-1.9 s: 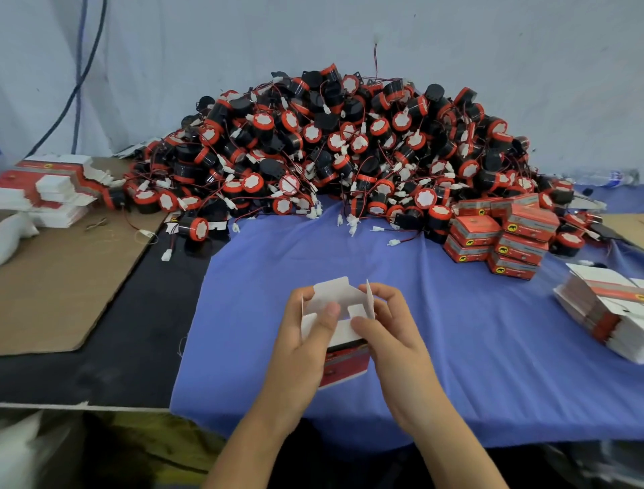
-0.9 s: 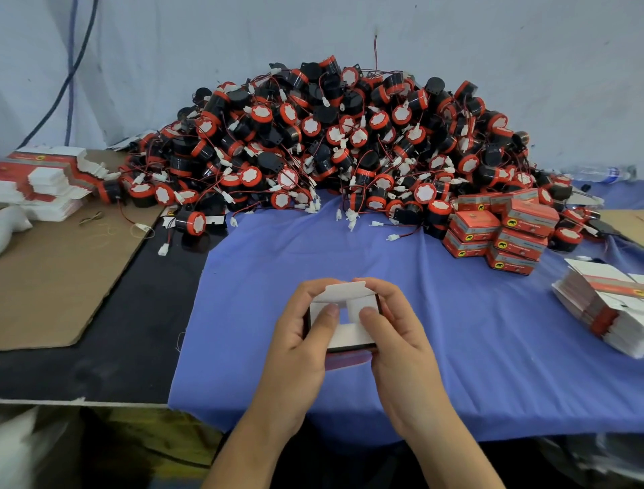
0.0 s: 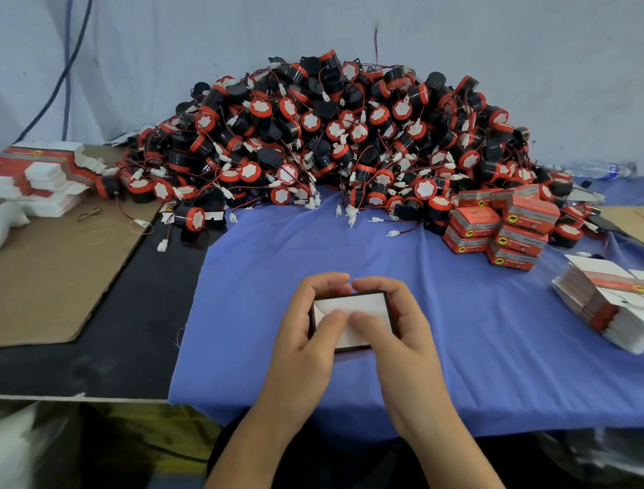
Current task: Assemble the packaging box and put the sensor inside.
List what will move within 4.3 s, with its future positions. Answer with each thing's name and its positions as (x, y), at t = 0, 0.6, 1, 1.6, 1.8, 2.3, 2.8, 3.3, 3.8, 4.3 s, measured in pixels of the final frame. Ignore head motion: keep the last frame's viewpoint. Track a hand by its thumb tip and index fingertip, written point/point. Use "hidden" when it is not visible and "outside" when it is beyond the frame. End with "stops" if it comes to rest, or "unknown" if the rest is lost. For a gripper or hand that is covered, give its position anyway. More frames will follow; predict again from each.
red cardboard packaging box: (351, 321) (350, 357) (346, 335) (342, 313) (343, 320) (343, 327) stops
red and black wired sensor: (376, 197) (376, 197) (376, 197) (376, 197) (376, 197) (376, 197) (378, 182) (368, 191) (364, 212) (341, 285)
left hand: (342, 312)/(350, 282) (348, 346)/(368, 288) (367, 376)/(375, 269) (334, 325)/(303, 261) (337, 335)/(306, 273) (336, 247)/(345, 236) (368, 201)/(377, 194) (386, 196)/(374, 184) (380, 229)/(374, 195) (349, 305)/(354, 269)
right hand: (356, 316)/(353, 290) (360, 324)/(349, 315) (362, 323)/(361, 282) (363, 340)/(370, 289) (367, 355)/(367, 297) (371, 269)/(374, 243) (370, 205)/(380, 184) (368, 197)/(375, 190) (407, 207)/(398, 208) (368, 261)/(368, 257)

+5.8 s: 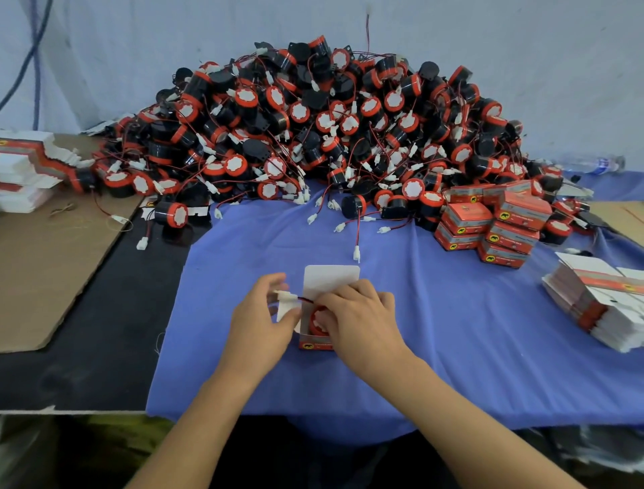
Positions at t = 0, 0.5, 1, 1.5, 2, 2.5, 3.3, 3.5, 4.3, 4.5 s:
red and black wired sensor: (319, 321) (317, 322) (322, 320) (330, 322) (335, 319) (331, 333) hidden hidden hidden hidden
left hand: (297, 308)/(287, 275) (306, 323)/(306, 301) (324, 318)/(308, 317) (310, 323)/(318, 300) (310, 308)/(308, 305) (306, 318)/(313, 299) (295, 318)/(301, 302) (291, 319)/(299, 303) (292, 326)/(299, 319) (292, 330)/(296, 326)
right hand: (322, 303)/(317, 308) (322, 308)/(322, 311) (326, 313)/(325, 327) (338, 318)/(356, 295) (369, 307)/(355, 297) (352, 318)/(350, 294) (339, 324)/(332, 306) (336, 327)/(332, 308) (335, 330)/(328, 312) (334, 330)/(325, 317)

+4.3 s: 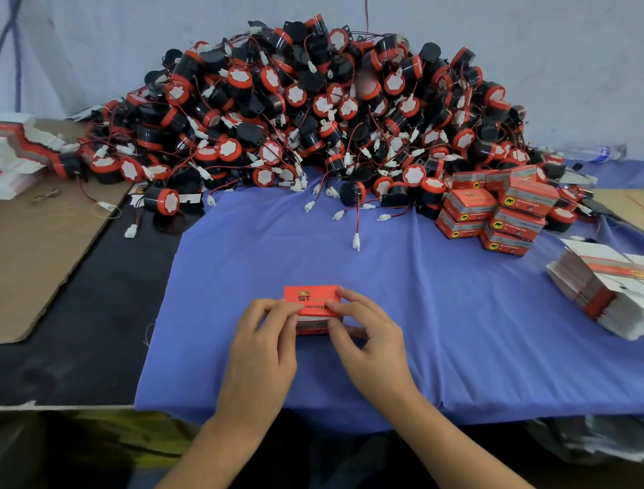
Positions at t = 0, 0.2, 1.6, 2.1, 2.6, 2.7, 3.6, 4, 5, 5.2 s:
red cardboard packaging box: (313, 309) (312, 308) (445, 222) (478, 177) stops
red cardboard packaging box: (610, 267) (610, 267) (610, 267) (610, 267) (610, 267) (610, 267) (639, 269) (630, 242) (348, 267) (333, 270)
left hand: (290, 315)/(298, 307) (290, 320)/(294, 315) (433, 252)/(456, 211) (469, 192)/(488, 172) (459, 220)/(470, 213) (466, 246)/(476, 246) (598, 276)/(601, 280) (576, 252)/(579, 253) (332, 313)/(321, 256) (332, 308)/(325, 274)
right hand: (335, 319)/(328, 300) (334, 319)/(324, 305) (458, 238)/(474, 211) (485, 184)/(494, 173) (481, 226)/(485, 207) (485, 252)/(488, 234) (622, 279)/(617, 267) (596, 265)/outside (348, 300)/(364, 248) (320, 296)/(336, 234)

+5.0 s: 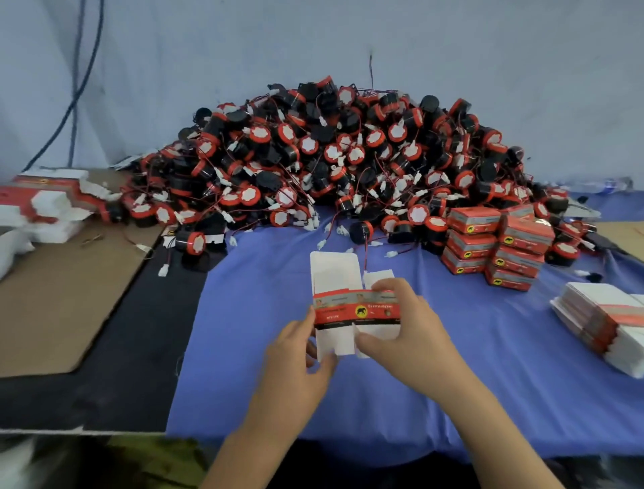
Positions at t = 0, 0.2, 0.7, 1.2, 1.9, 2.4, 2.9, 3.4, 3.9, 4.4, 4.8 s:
red cardboard packaging box: (355, 308) (342, 311) (332, 328) (324, 346) (330, 354) (326, 353) (327, 355) (336, 366) (350, 413) (347, 322) (338, 352)
left hand: (341, 349)/(331, 298) (341, 345)/(335, 315) (287, 319)/(287, 340) (306, 331)/(304, 309) (315, 332)/(323, 298) (314, 334)/(332, 322) (311, 355)/(327, 327) (328, 350)/(332, 310) (342, 427)/(363, 330) (343, 359)/(281, 259) (329, 392)/(319, 337)
right hand: (355, 338)/(369, 291) (330, 335)/(344, 279) (339, 356)/(347, 302) (336, 340)/(328, 302) (351, 334)/(325, 308) (341, 333)/(331, 313) (336, 357)/(330, 329) (353, 339)/(339, 322) (379, 332)/(337, 364) (352, 351)/(357, 308) (343, 384)/(350, 332)

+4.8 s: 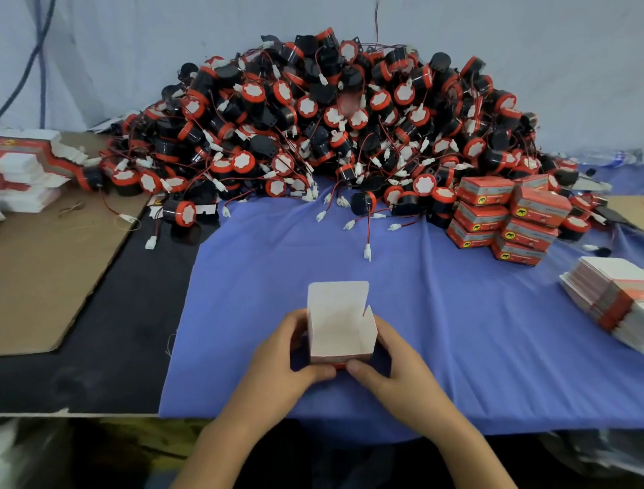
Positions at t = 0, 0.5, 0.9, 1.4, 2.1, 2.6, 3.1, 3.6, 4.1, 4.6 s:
red cardboard packaging box: (340, 330) (343, 337) (343, 337) (343, 337) (343, 337) (343, 337) (343, 337) (330, 317) (331, 320) (328, 330)
red and black wired sensor: (363, 203) (363, 203) (360, 198) (353, 197) (319, 240) (344, 320) (339, 339) hidden hidden hidden
left hand: (332, 371)/(321, 315) (324, 244)/(328, 233) (354, 195)/(344, 181) (356, 202)/(352, 191) (341, 272)/(314, 220) (354, 343)/(340, 302) (329, 359)/(331, 334) (331, 358)/(335, 347) (313, 364)/(312, 356) (316, 352)/(303, 317)
right hand: (347, 363)/(354, 309) (395, 241)/(396, 235) (364, 201)/(368, 194) (367, 214)/(365, 189) (435, 233)/(439, 238) (385, 266)/(391, 267) (358, 300)/(352, 297) (330, 313)/(324, 317) (310, 325)/(318, 341) (315, 332)/(311, 343)

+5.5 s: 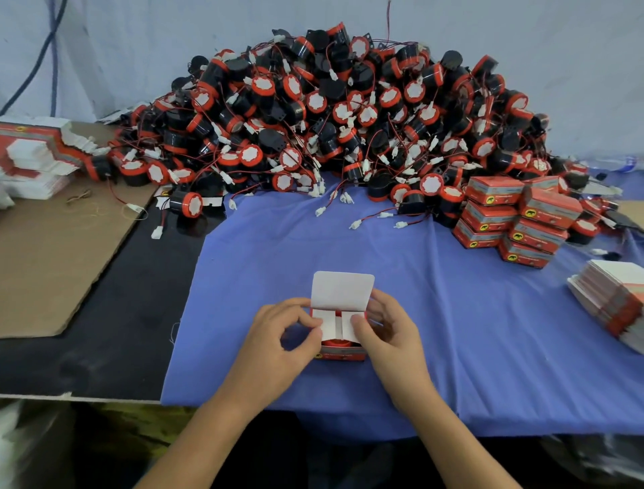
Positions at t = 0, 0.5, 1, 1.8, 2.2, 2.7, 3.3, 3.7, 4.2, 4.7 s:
red cardboard packaging box: (340, 326) (336, 333) (334, 328) (330, 327) (330, 326) (324, 321) (321, 320) (323, 320) (346, 302) (483, 253)
left hand: (317, 332)/(317, 328) (315, 347)/(320, 323) (316, 329)/(325, 307) (309, 328)/(317, 321) (311, 334)/(316, 325) (304, 330)/(312, 324) (308, 335)/(306, 331) (306, 348)/(311, 339) (333, 315)/(329, 301) (467, 276)/(475, 240)
right hand: (359, 316)/(362, 288) (364, 337)/(345, 321) (344, 334)/(337, 309) (342, 331)/(334, 312) (350, 335)/(340, 318) (343, 335)/(342, 328) (343, 333)/(338, 333) (346, 345)/(338, 347) (367, 330)/(371, 297) (489, 280)/(496, 250)

